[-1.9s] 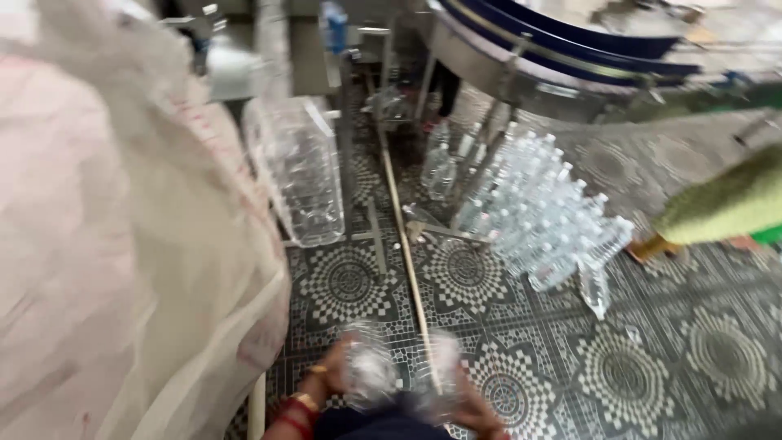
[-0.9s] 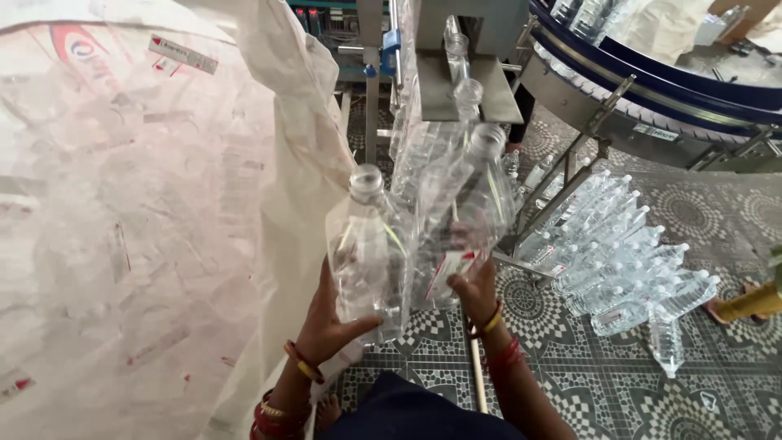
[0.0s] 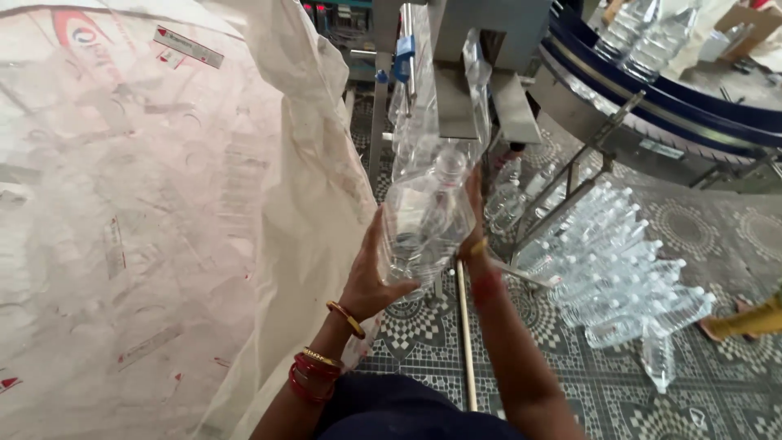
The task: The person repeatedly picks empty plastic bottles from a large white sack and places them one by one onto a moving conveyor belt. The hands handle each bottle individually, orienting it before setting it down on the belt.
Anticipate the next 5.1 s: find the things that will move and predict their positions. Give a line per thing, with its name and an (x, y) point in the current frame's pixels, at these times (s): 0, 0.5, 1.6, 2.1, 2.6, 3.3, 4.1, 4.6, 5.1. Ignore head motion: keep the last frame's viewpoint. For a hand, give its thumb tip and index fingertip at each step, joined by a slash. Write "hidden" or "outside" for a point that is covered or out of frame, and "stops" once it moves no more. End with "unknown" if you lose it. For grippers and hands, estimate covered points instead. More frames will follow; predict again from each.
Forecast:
clear plastic bottle: (428, 222) (464, 188) hidden hidden hidden hidden hidden hidden hidden
clear plastic bottle: hidden hidden hidden (76, 185) (71, 180) (310, 334) (405, 354) (465, 332) (404, 286)
clear plastic bottle: hidden hidden hidden (182, 209) (280, 150) (367, 291) (583, 399) (538, 334) (513, 231)
left hand: (421, 283)/(378, 206) (455, 257)/(412, 181) (163, 299)/(122, 305) (131, 243)/(129, 184) (100, 191)/(33, 159) (305, 366)/(296, 334) (383, 316)/(401, 328) (463, 316)/(465, 294) (393, 350)/(350, 241)
right hand: (455, 196)/(471, 159) (467, 223)/(478, 184) (326, 268)/(324, 260) (221, 268)/(239, 226) (306, 185)/(305, 177) (369, 290)/(361, 249) (591, 396)/(588, 375) (551, 331)/(542, 329) (477, 296)/(492, 232)

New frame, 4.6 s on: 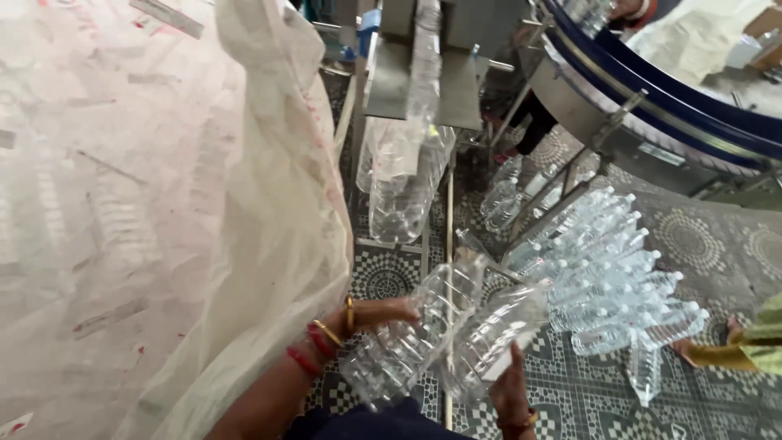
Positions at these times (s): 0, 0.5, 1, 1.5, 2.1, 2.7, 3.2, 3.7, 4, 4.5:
clear plastic bottle: (413, 332) (324, 279) (335, 239) (411, 206) (424, 159) hidden hidden hidden hidden hidden
clear plastic bottle: (495, 342) (436, 231) (415, 146) hidden hidden hidden hidden hidden hidden hidden
clear plastic bottle: hidden hidden hidden hidden hidden (26, 199) (33, 215) (263, 256) (320, 279) (386, 354)
clear plastic bottle: hidden hidden hidden hidden hidden (112, 211) (120, 202) (301, 227) (390, 305) (499, 383)
left hand: (415, 316)/(426, 295) (303, 343)/(285, 228) (322, 299)/(306, 206) (384, 273)/(366, 170) (373, 218)/(340, 168) (77, 213)/outside (66, 232)/(10, 250) (258, 309)/(246, 279) (305, 338)/(307, 283) (354, 366)/(371, 386)
right hand: (511, 340)/(508, 338) (407, 296)/(434, 232) (397, 196)/(439, 153) (429, 253)/(452, 220) (435, 190)/(460, 171) (300, 251)/(301, 245) (153, 235)/(189, 201) (353, 257)/(346, 247) (430, 346)/(421, 305) (515, 392)/(502, 397)

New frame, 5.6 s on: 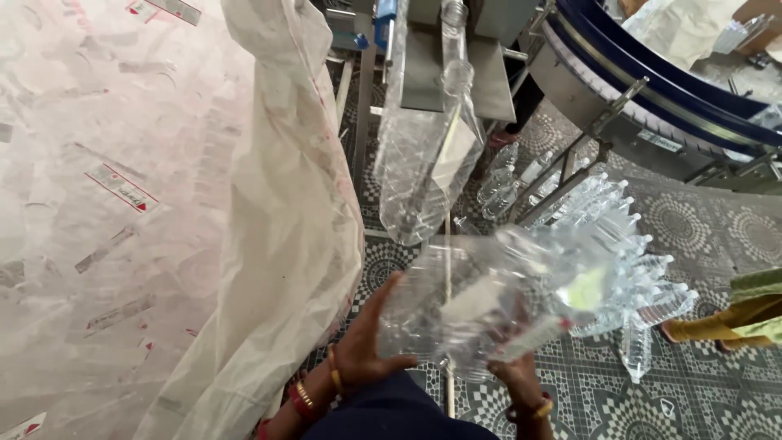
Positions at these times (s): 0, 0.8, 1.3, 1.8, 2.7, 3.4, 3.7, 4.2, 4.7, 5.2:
clear plastic bottle: (452, 299) (370, 213) (421, 234) (439, 184) (451, 165) (447, 167) (443, 162) (446, 154) hidden hidden
clear plastic bottle: (544, 306) (452, 177) (442, 150) hidden hidden hidden hidden hidden hidden hidden
left hand: (418, 369)/(394, 277) (368, 298)/(321, 219) (397, 306)/(357, 217) (419, 260)/(380, 179) (415, 238)/(380, 167) (416, 239)/(380, 168) (416, 236)/(376, 167) (393, 244)/(359, 184) (188, 289)/(156, 283) (203, 265)/(171, 267)
right hand: (487, 360)/(507, 301) (422, 235)/(442, 200) (416, 267)/(462, 216) (415, 235)/(451, 194) (415, 216)/(453, 185) (417, 217)/(461, 200) (415, 212)/(461, 190) (420, 195)/(465, 169) (373, 267)/(372, 260) (236, 188)/(246, 172)

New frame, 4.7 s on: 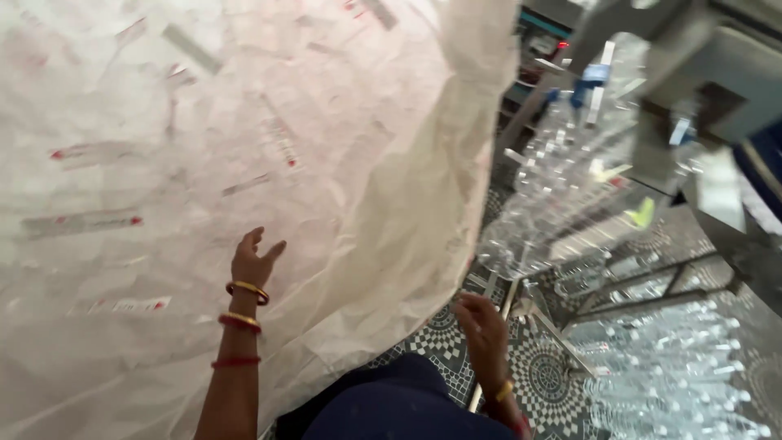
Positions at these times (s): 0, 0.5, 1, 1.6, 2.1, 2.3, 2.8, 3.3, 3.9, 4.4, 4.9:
clear plastic bottle: hidden (293, 131) (285, 134) (279, 144) (428, 325) (545, 380) (451, 371) (467, 387) (518, 388) (502, 280) (558, 271)
clear plastic bottle: hidden (369, 141) (370, 117) (377, 119) (520, 361) (620, 425) outside (543, 419) (662, 408) (623, 268) hidden
left hand: (287, 245)/(264, 227) (304, 228)/(277, 218) (275, 161)/(296, 130) (264, 175)/(244, 128) (410, 385)/(422, 289) (495, 433)/(516, 315) (465, 331)/(461, 362) (455, 378)/(472, 357) outside/(494, 309) (488, 349)/(478, 238) (529, 341)/(530, 230)
right hand: (463, 305)/(463, 297) (364, 177)/(375, 165) (360, 141)/(405, 150) (376, 177)/(400, 140) (484, 412)/(533, 349) outside/(615, 419) outside (550, 438)/(542, 435) (585, 435)/(642, 384) (569, 301)/(602, 269) (614, 303)/(630, 266)

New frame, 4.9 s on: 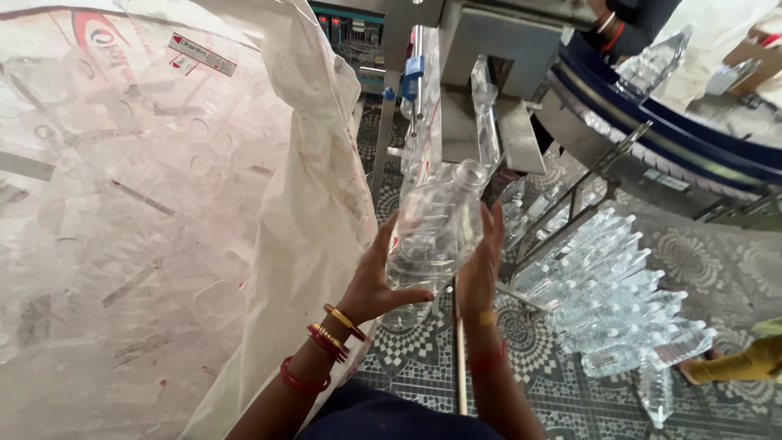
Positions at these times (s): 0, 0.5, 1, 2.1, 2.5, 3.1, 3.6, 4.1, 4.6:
clear plastic bottle: (434, 232) (454, 188) (464, 202) hidden hidden hidden hidden hidden hidden
clear plastic bottle: hidden hidden hidden hidden (238, 308) (206, 313) (238, 284) (432, 358) (423, 386)
clear plastic bottle: hidden hidden hidden hidden outside (45, 244) (371, 253) (515, 368) outside
left hand: (430, 300)/(396, 209) (450, 243)/(414, 173) (416, 250)/(376, 195) (201, 305)/(231, 323) (232, 294)/(247, 302) (228, 295)/(231, 319) (232, 351)/(222, 287) (421, 412)/(407, 326) (426, 352)/(443, 377)
right hand: (481, 239)/(485, 204) (466, 226)/(478, 193) (467, 238)/(481, 211) (220, 264)/(218, 242) (22, 297)/outside (55, 264)/(84, 209) (378, 306)/(388, 236) (506, 425)/(543, 353) outside

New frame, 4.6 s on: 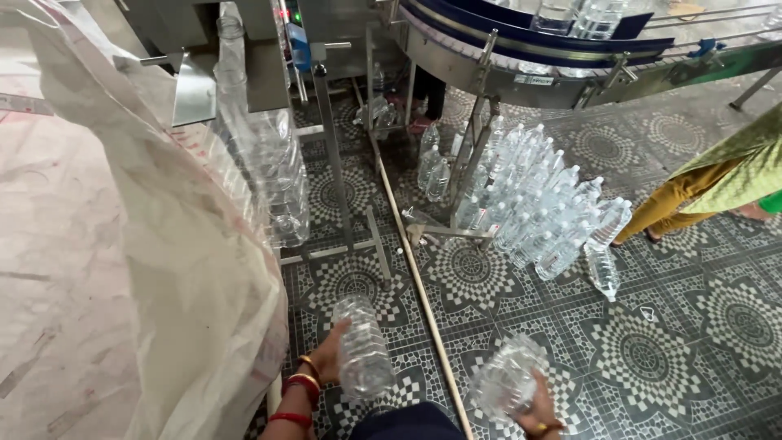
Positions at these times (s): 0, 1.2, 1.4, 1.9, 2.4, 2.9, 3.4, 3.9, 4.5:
clear plastic bottle: (362, 348) (214, 293) (227, 274) (262, 251) (291, 201) (306, 188) (292, 151) hidden hidden
clear plastic bottle: (507, 376) (332, 193) (306, 170) (319, 168) (293, 126) hidden hidden hidden hidden
left hand: (354, 317)/(380, 333) (184, 377)/(205, 267) (212, 349)/(171, 251) (240, 313)/(241, 228) (304, 258)/(250, 197) (309, 250)/(255, 188) (302, 209)/(247, 157) (228, 283)/(181, 261) outside
right hand: (517, 369)/(503, 369) (327, 270)/(332, 220) (320, 241)/(329, 199) (319, 242)/(332, 202) (332, 247)/(337, 204) (316, 224)/(321, 180) (308, 179)/(326, 143) (339, 260)/(336, 258) (206, 309)/(220, 308)

